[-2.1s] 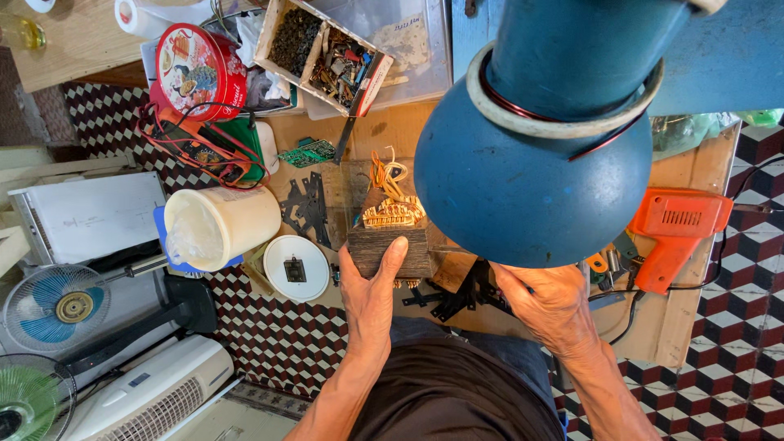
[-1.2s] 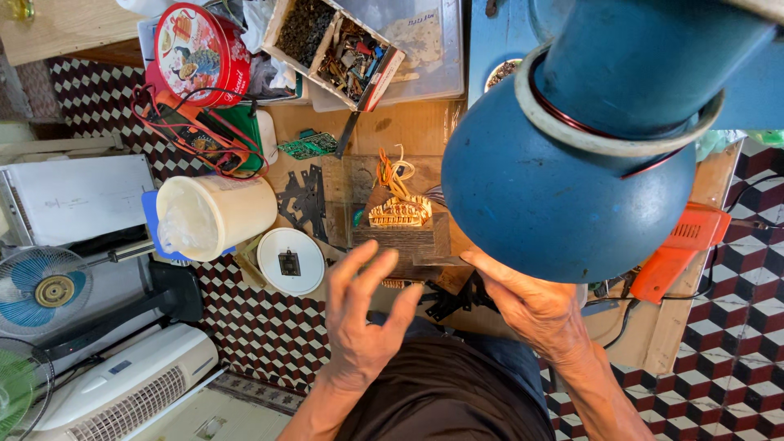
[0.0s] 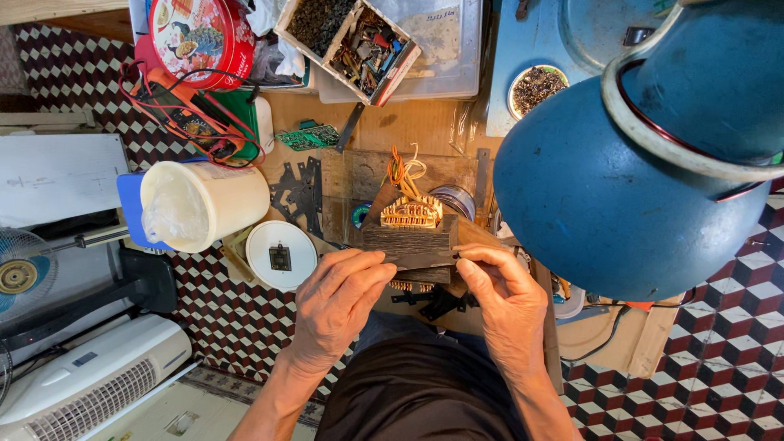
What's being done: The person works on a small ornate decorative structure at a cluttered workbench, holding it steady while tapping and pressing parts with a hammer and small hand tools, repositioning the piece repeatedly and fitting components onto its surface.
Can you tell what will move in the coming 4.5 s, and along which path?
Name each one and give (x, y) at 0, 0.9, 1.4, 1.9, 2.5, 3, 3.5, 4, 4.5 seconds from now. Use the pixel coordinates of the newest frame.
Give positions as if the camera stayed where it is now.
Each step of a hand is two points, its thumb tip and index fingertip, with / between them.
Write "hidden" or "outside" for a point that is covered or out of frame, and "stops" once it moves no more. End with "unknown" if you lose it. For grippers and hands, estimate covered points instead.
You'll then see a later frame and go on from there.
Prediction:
laminated transformer with orange wires: (409, 239) (409, 239) (410, 242) (406, 242) (409, 234) (413, 228) (404, 246) (403, 255) (399, 252)
left hand: (388, 281)/(387, 267) (391, 269)/(383, 260) (388, 254)/(377, 245) (388, 248)/(380, 213) (377, 237)/(382, 208) (301, 218)/(304, 201) (361, 192)/(351, 180) (377, 197)/(364, 190) (334, 232)/(330, 215)
right hand: (464, 268)/(464, 252) (466, 258)/(465, 247) (458, 251)/(462, 247) (452, 250)/(455, 239) (447, 230)/(463, 210) (443, 227)/(459, 204) (434, 243)/(457, 219) (431, 258)/(453, 230) (428, 273)/(448, 241)

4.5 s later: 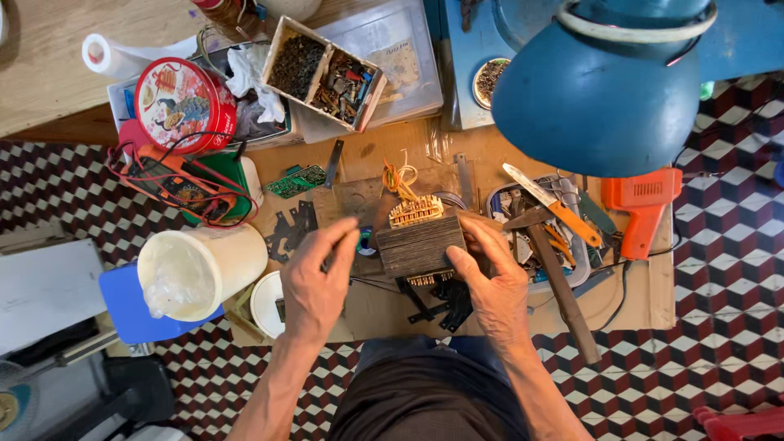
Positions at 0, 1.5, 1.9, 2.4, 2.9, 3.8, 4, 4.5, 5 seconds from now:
thin dark metal lamination strip: (365, 220) (430, 241) (436, 238) hidden hidden hidden hidden hidden hidden
thin dark metal lamination strip: hidden hidden hidden hidden hidden hidden hidden (298, 258) (361, 246)
left hand: (355, 234)/(349, 218) (406, 252)/(407, 239) (410, 252)/(416, 236) (391, 252)/(364, 216) (393, 228)/(392, 209) (310, 279)/(304, 260) (303, 278)/(311, 268) (310, 291)/(312, 287) (342, 275)/(340, 258)
right hand: (451, 253)/(461, 221) (448, 261)/(458, 234) (447, 262)/(456, 235) (447, 230)/(462, 220) (456, 220)/(467, 205) (456, 218)/(466, 197) (458, 220)/(466, 199) (456, 225)/(466, 204) (474, 244)/(464, 226)

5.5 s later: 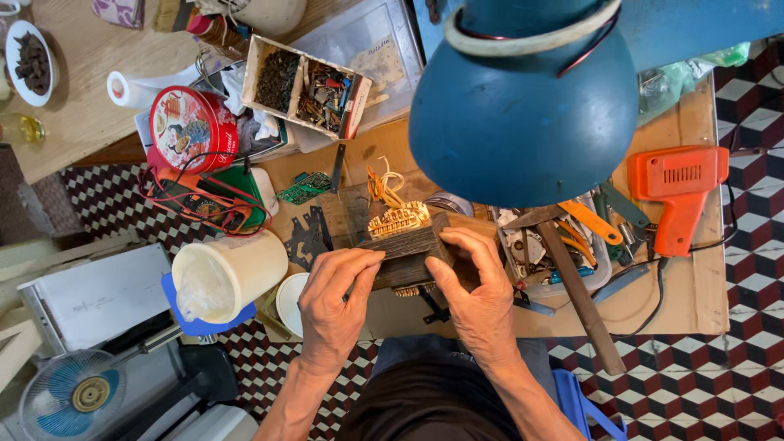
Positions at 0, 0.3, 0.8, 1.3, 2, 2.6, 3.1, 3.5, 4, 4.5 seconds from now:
left hand: (375, 266)/(374, 253) (378, 264)/(379, 249) (381, 266)/(382, 250) (375, 273)/(387, 247) (371, 270)/(386, 244) (370, 274)/(392, 247) (380, 272)/(392, 245) (376, 265)/(388, 239) (371, 251)/(367, 230) (373, 245)/(376, 228)
right hand: (431, 265)/(445, 236) (428, 266)/(441, 239) (428, 270)/(442, 249) (428, 271)/(441, 254) (429, 268)/(441, 241) (433, 256)/(443, 241) (432, 249)/(442, 232) (432, 242)/(446, 224) (430, 238)/(441, 211) (434, 230)/(442, 206)

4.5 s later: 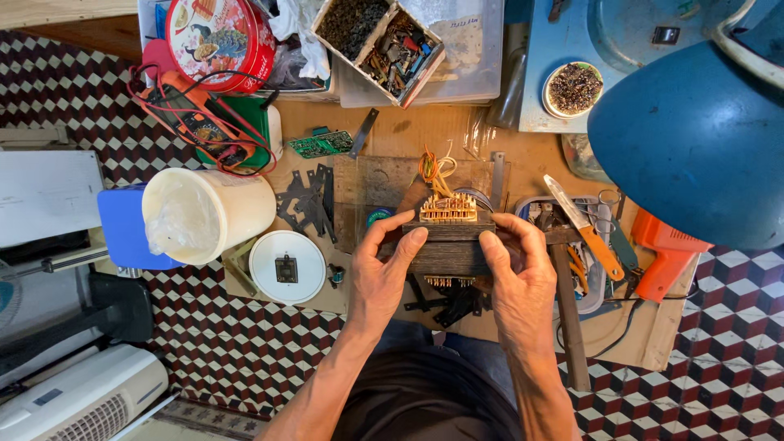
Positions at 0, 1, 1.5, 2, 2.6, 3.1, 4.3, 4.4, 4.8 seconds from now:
hammer with wooden handle: (568, 306) (577, 294) (506, 303) (457, 305) (409, 304) (474, 312) (416, 295) (429, 305) (481, 311)
left hand: (420, 236)/(417, 218) (437, 239)/(416, 216) (381, 251)/(403, 218) (388, 267)/(408, 226) (386, 270)/(406, 225) (389, 266)/(407, 226) (382, 266)/(407, 225) (386, 264)/(410, 225) (402, 252)/(410, 213)
right hand: (486, 238)/(494, 216) (562, 287)/(578, 272) (489, 301)/(509, 257) (451, 298)/(462, 261) (412, 291)/(419, 254) (469, 300)/(486, 269) (416, 294)/(423, 263) (428, 300)/(437, 267) (474, 306)/(490, 275)

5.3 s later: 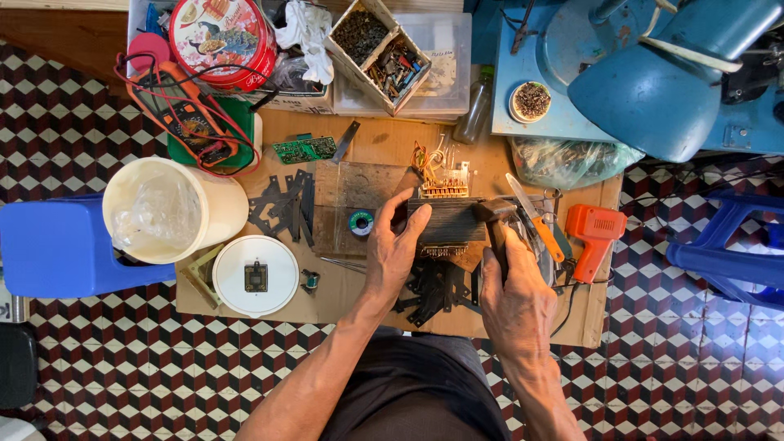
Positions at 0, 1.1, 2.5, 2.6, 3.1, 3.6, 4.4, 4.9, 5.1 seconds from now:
hammer with wooden handle: (501, 254) (507, 298) (504, 283) (494, 285) (510, 289) (496, 279) (338, 296) (379, 289) (372, 286)
left hand: (425, 210)/(415, 192) (461, 252)/(465, 199) (454, 254)/(463, 204) (453, 254)/(462, 204) (450, 254)/(455, 206) (452, 250)/(461, 200) (327, 231)/(348, 236) (377, 225)/(386, 235) (361, 220)/(374, 229)
right hand: (489, 256)/(503, 226) (517, 257)/(498, 260) (505, 246)/(490, 238) (502, 247)/(488, 233) (509, 255)/(502, 236) (490, 251)/(482, 232) (475, 236)/(497, 220) (472, 209)/(461, 195) (476, 212)/(470, 194)

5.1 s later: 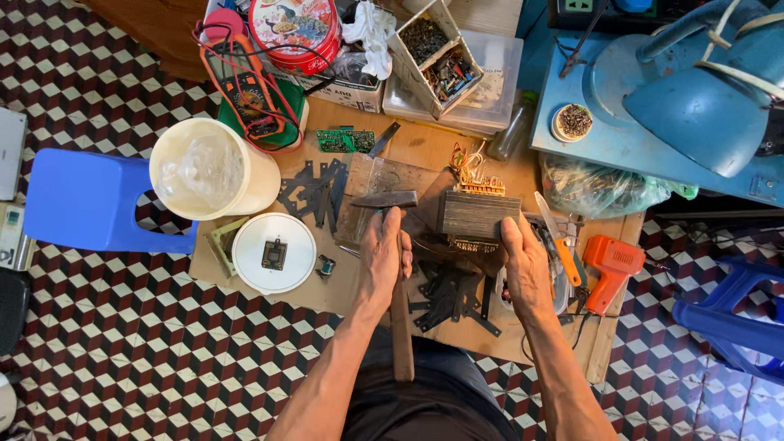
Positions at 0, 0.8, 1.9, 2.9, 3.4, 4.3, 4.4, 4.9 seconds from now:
hammer with wooden handle: (397, 277) (403, 278) (341, 276) (340, 272) hidden hidden hidden hidden
thin dark metal lamination strip: hidden hidden hidden (319, 187) (439, 248) hidden hidden hidden
left hand: (398, 211)/(406, 224) (413, 211)/(403, 209) (359, 227)/(348, 214) (317, 185)/(307, 186) (427, 252)/(426, 240) (505, 239)/(466, 193) (507, 240)/(470, 190) (505, 239)/(459, 188)
right hand: (510, 221)/(504, 205) (504, 220)/(500, 199) (505, 212)/(500, 195) (511, 217)/(505, 208) (543, 283)/(528, 264) (530, 255)/(522, 247) (536, 249)/(534, 244) (512, 260)/(510, 256)

